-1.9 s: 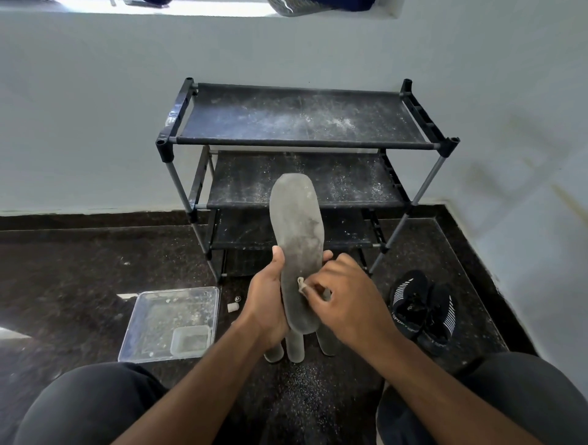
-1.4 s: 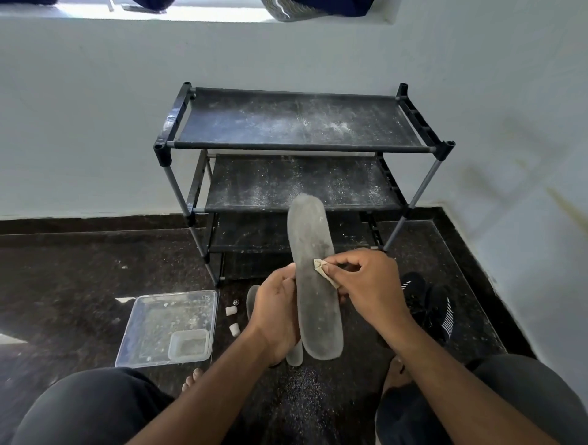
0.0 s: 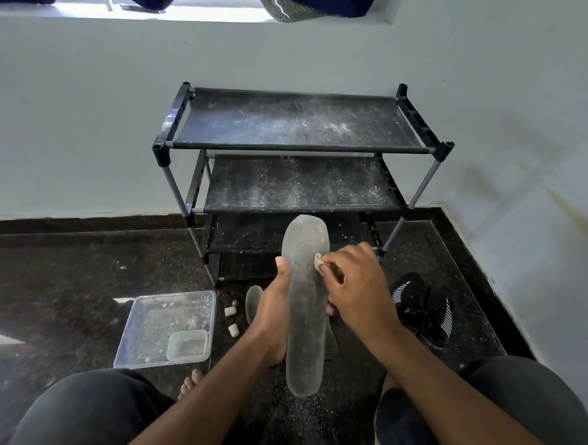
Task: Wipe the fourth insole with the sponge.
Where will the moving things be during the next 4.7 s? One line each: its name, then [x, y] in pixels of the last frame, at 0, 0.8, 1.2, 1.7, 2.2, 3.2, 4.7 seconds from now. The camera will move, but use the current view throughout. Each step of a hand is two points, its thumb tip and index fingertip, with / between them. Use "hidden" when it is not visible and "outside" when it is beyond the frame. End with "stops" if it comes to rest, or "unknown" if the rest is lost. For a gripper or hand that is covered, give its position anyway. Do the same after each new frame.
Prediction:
grey insole: [307, 303] [309, 308] [309, 310] [313, 322] [309, 320] [318, 330] [297, 310]
small off-white sponge: [318, 261] [305, 266] [302, 268] [303, 270] [299, 273] [313, 261] [298, 281]
left hand: [279, 259]/[328, 280] [283, 261]/[328, 277] [287, 263]/[331, 280] [303, 272]/[337, 285] [300, 270]/[333, 281] [300, 272]/[337, 283] [278, 258]/[316, 275]
right hand: [321, 262]/[321, 265] [309, 266]/[311, 266] [306, 269]/[305, 270] [311, 272]/[312, 276] [303, 277]/[303, 277] [322, 259]/[321, 260] [301, 284]/[302, 284]

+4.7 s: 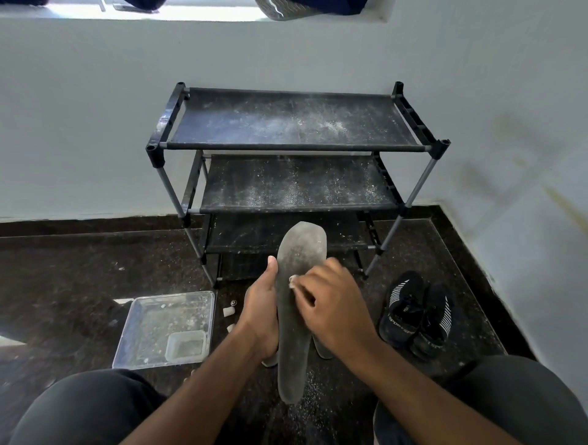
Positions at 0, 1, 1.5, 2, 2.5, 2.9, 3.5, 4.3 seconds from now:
grey insole: [293, 310] [299, 324] [301, 328] [297, 324] [307, 331] [307, 333] [309, 339] [304, 340]
small off-white sponge: [293, 282] [301, 271] [302, 269] [294, 279] [311, 256] [310, 258] [306, 261] [292, 264]
left hand: [273, 259]/[312, 275] [278, 260]/[319, 276] [279, 261]/[321, 276] [273, 257]/[316, 272] [286, 260]/[322, 270] [286, 260]/[324, 272] [292, 265]/[327, 278] [290, 265]/[325, 275]
right hand: [296, 284]/[297, 285] [306, 270]/[307, 274] [308, 268]/[309, 271] [297, 277]/[299, 281] [316, 258]/[316, 256] [313, 259]/[313, 259] [309, 265]/[308, 265] [297, 268]/[295, 266]

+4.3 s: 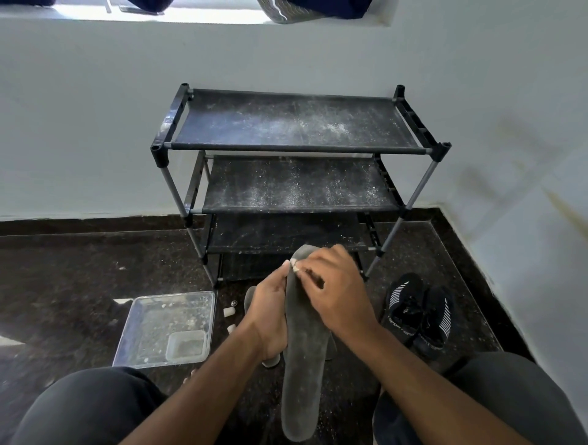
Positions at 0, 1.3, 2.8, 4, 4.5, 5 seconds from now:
grey insole: [306, 339] [305, 343] [304, 336] [304, 335] [297, 325] [291, 310]
small off-white sponge: [295, 264] [300, 263] [320, 254] [323, 252] [298, 276] [298, 275]
left hand: [293, 265]/[327, 275] [294, 266]/[329, 277] [294, 261]/[330, 276] [292, 257]/[325, 275] [279, 252]/[308, 272] [249, 243]/[299, 262]
right hand: [300, 268]/[298, 266] [308, 263]/[304, 261] [323, 251]/[321, 255] [325, 253]/[325, 259] [299, 275]/[302, 280] [300, 276]/[299, 270]

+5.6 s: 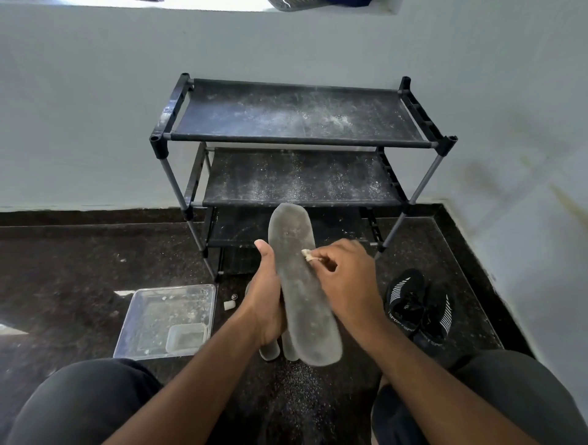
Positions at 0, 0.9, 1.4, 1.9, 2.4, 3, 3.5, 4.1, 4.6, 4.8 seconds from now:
grey insole: [302, 284] [298, 287] [296, 264] [294, 254] [291, 251] [296, 254] [297, 248] [270, 236] [264, 233] [266, 238]
small off-white sponge: [308, 255] [288, 269] [284, 277] [279, 283] [277, 289] [295, 265] [294, 269] [286, 274] [281, 289] [281, 294]
left hand: [261, 235]/[315, 260] [272, 242]/[323, 259] [281, 241]/[317, 256] [276, 240]/[315, 247] [273, 240]/[311, 241] [279, 241]/[320, 249] [276, 239]/[319, 246] [242, 230]/[289, 228] [237, 228]/[290, 227] [241, 229]/[293, 231]
right hand: [308, 258]/[309, 253] [290, 267]/[291, 269] [285, 278]/[288, 284] [284, 288]/[280, 292] [282, 283]/[279, 290] [300, 262]/[299, 265] [297, 265]/[298, 270] [293, 273]/[289, 270] [285, 291]/[286, 294] [287, 292]/[287, 293]

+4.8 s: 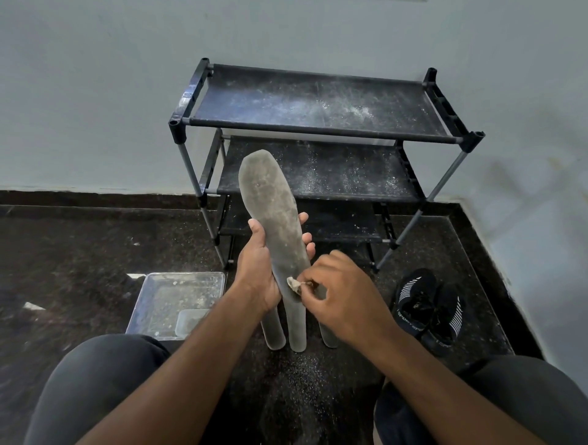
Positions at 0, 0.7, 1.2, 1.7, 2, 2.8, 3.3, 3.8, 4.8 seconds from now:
grey insole: [280, 228] [277, 223] [287, 230] [288, 236] [299, 243] [322, 259] [328, 268] [331, 273] [324, 239]
small off-white sponge: [294, 284] [307, 285] [301, 277] [303, 287] [308, 272] [322, 256] [336, 243] [336, 242] [308, 262]
left hand: [255, 218]/[308, 222] [249, 219]/[302, 222] [259, 222]/[312, 227] [262, 230]/[310, 236] [273, 233]/[322, 241] [301, 245]/[342, 258] [310, 251]/[346, 265] [317, 255]/[348, 269] [302, 232]/[341, 249]
right hand: [300, 283]/[299, 284] [313, 278]/[312, 287] [308, 276]/[313, 286] [306, 288]/[316, 299] [314, 274]/[319, 284] [331, 256]/[333, 264] [345, 246]/[345, 248] [343, 244]/[342, 246] [313, 262]/[311, 264]

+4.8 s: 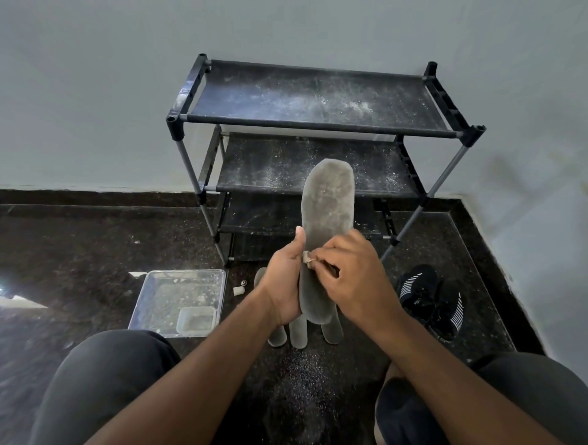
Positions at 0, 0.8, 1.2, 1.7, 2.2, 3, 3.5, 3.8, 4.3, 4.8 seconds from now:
grey insole: [323, 235] [329, 223] [332, 224] [327, 221] [317, 217] [310, 215] [319, 218] [314, 219] [310, 226] [328, 243]
small off-white sponge: [307, 259] [308, 250] [305, 260] [299, 268] [293, 281] [298, 285] [314, 259] [300, 269] [307, 265] [340, 236]
left hand: [302, 228]/[341, 245] [305, 230]/[346, 242] [307, 231]/[344, 243] [304, 228]/[342, 240] [295, 219]/[337, 234] [290, 218]/[332, 231] [296, 226]/[336, 236] [291, 224]/[332, 237] [284, 219]/[324, 225] [312, 235]/[346, 249]
right hand: [313, 258]/[310, 260] [313, 248]/[306, 251] [309, 256]/[305, 264] [300, 267]/[296, 274] [295, 282]/[294, 286] [302, 286]/[301, 291] [319, 257]/[312, 255] [304, 271]/[302, 274] [314, 269]/[302, 266] [345, 237]/[343, 226]

